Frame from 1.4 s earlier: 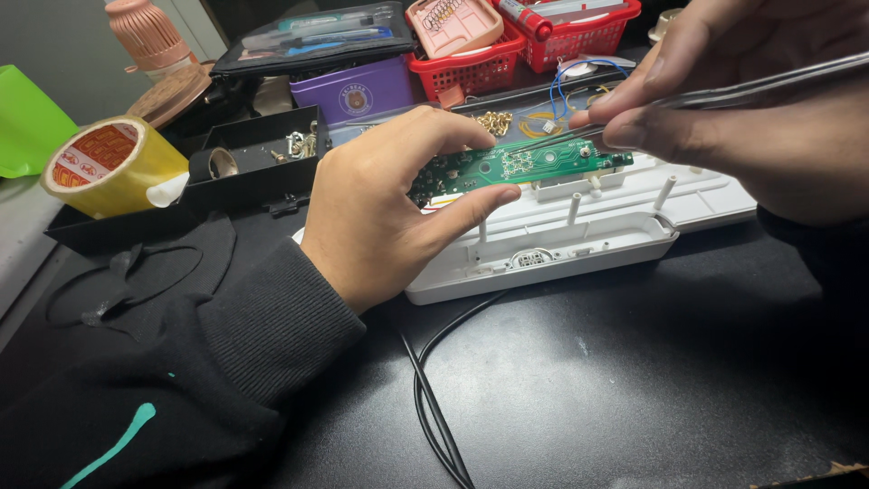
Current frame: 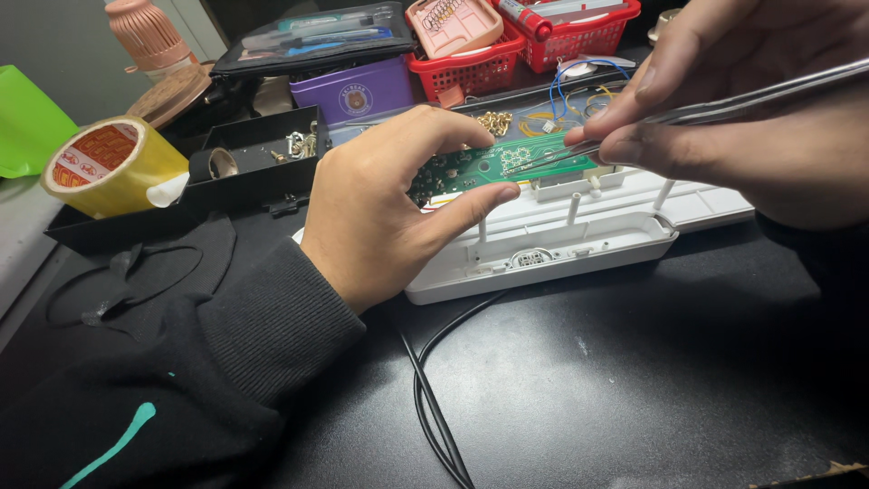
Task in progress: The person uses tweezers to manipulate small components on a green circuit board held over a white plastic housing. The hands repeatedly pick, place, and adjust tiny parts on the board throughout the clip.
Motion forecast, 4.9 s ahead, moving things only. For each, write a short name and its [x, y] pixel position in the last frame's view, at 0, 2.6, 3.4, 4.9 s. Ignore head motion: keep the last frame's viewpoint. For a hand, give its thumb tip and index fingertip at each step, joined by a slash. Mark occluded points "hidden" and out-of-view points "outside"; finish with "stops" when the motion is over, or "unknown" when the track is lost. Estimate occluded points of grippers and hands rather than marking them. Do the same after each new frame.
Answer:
green circuit board: [515, 160] [504, 144] [513, 149] [514, 155]
metal tweezers: [693, 115] [681, 135] [703, 156] [714, 211]
left hand: [518, 188]/[485, 148] [500, 173]/[482, 124] [508, 181]/[487, 126] [503, 185]/[486, 145]
right hand: [593, 149]/[649, 100] [695, 148]/[785, 118] [555, 167]/[614, 138] [574, 212]/[608, 214]

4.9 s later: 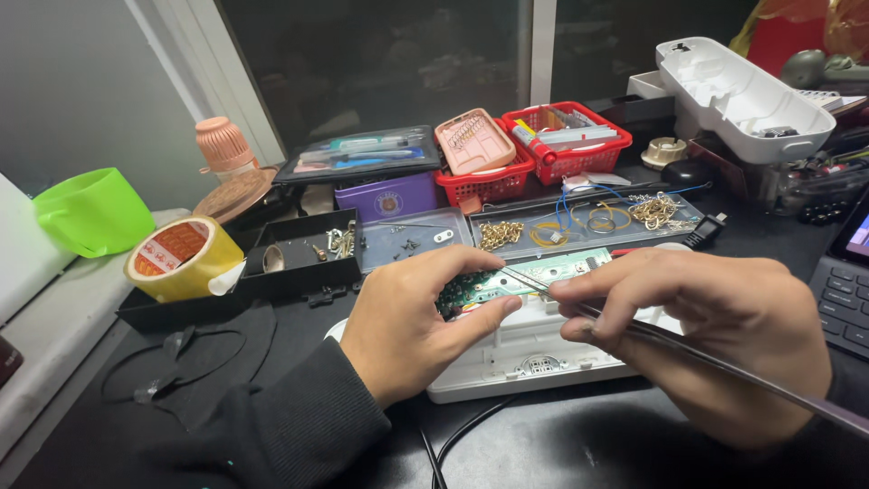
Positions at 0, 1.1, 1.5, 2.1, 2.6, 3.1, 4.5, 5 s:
metal tweezers: [679, 348] [667, 355] [659, 334] [644, 344] [644, 346] [643, 343] [646, 332] [646, 331]
right hand: [571, 335]/[597, 342] [585, 339]/[622, 371] [583, 320]/[619, 335] [561, 322]/[586, 340] [560, 316]/[548, 302] [562, 323]/[576, 309] [565, 311]/[575, 322] [562, 308]/[584, 321]

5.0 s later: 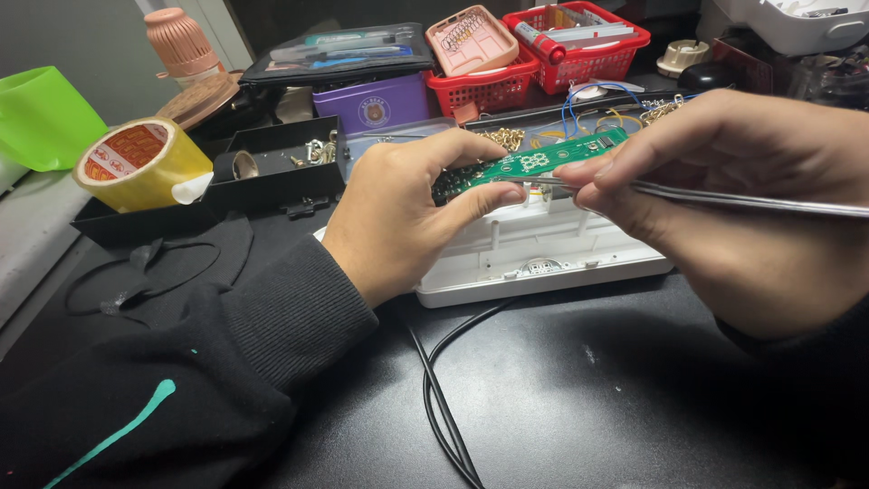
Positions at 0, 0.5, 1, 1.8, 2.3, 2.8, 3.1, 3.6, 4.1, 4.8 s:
metal tweezers: [682, 196] [679, 194] [679, 204] [679, 202] [695, 203] [694, 204] [693, 202] [694, 203] [687, 204] [687, 216]
left hand: [521, 196]/[503, 161] [521, 196]/[500, 161] [521, 196]/[500, 161] [521, 198]/[500, 161] [523, 197]/[499, 158] [523, 199]/[499, 159] [523, 198]/[499, 157] [528, 200]/[500, 156] [493, 201]/[497, 154] [496, 200]/[498, 150]
right hand: [579, 182]/[606, 190] [579, 179]/[610, 191] [586, 187]/[592, 208] [587, 184]/[589, 214] [604, 197]/[588, 223] [615, 208]/[597, 226] [640, 228]/[611, 221] [617, 204]/[609, 225] [614, 197]/[610, 226] [585, 196]/[606, 226]

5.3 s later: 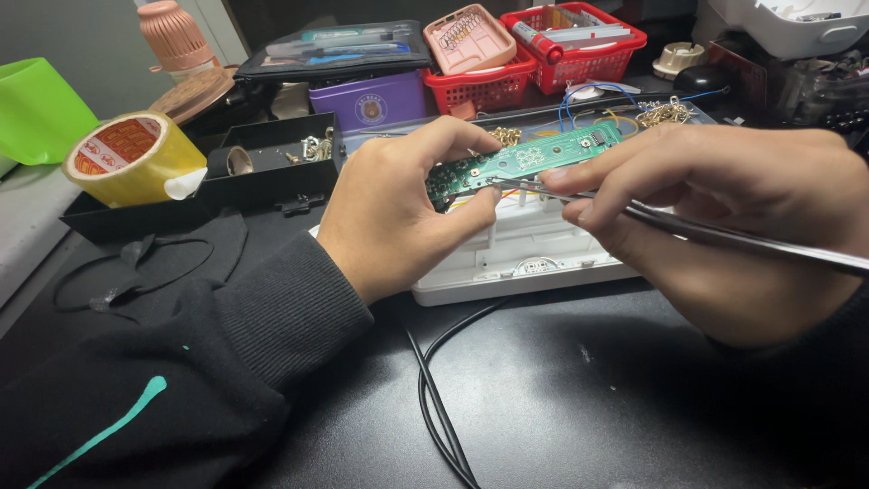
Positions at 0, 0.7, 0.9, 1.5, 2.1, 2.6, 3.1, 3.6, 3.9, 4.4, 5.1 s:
green circuit board: [525, 159] [523, 153] [525, 153] [526, 157] [523, 170] [524, 171] [524, 170] [525, 170] [524, 171] stops
metal tweezers: [679, 227] [679, 221] [678, 219] stops
right hand: [573, 207]/[584, 227] [568, 191]/[585, 218] [570, 190]/[589, 226] [584, 197]/[607, 247] [574, 191]/[618, 224] [574, 206]/[607, 181] [577, 197]/[605, 179] [575, 200]/[602, 185] [580, 195]/[605, 187] [582, 196]/[612, 184] [580, 194]/[605, 185]

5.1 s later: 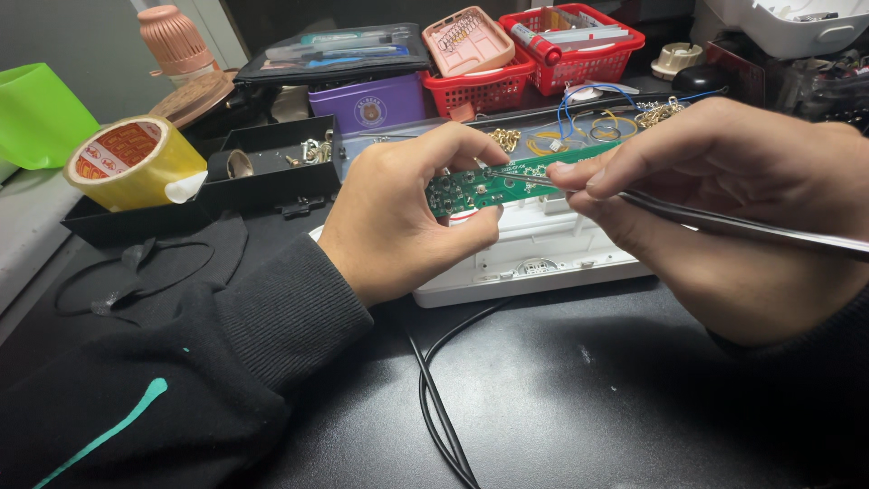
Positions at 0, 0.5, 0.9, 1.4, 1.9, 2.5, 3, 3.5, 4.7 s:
green circuit board: [524, 179] [525, 180] [524, 181] [525, 180] [525, 181] [523, 174] [527, 166] [532, 159] [534, 171]
left hand: [489, 211]/[500, 164] [489, 212]/[500, 166] [489, 214]/[500, 167] [490, 214]/[502, 166] [490, 213]/[502, 168] [495, 207]/[497, 162] [502, 201]/[497, 159] [504, 196]/[496, 154] [501, 207]/[497, 163]
right hand: [579, 195]/[603, 187] [590, 191]/[606, 197] [575, 196]/[599, 196] [573, 199]/[594, 210] [574, 205]/[596, 213] [562, 213]/[580, 212] [564, 210]/[576, 218] [565, 209]/[578, 216] [579, 199]/[603, 254]

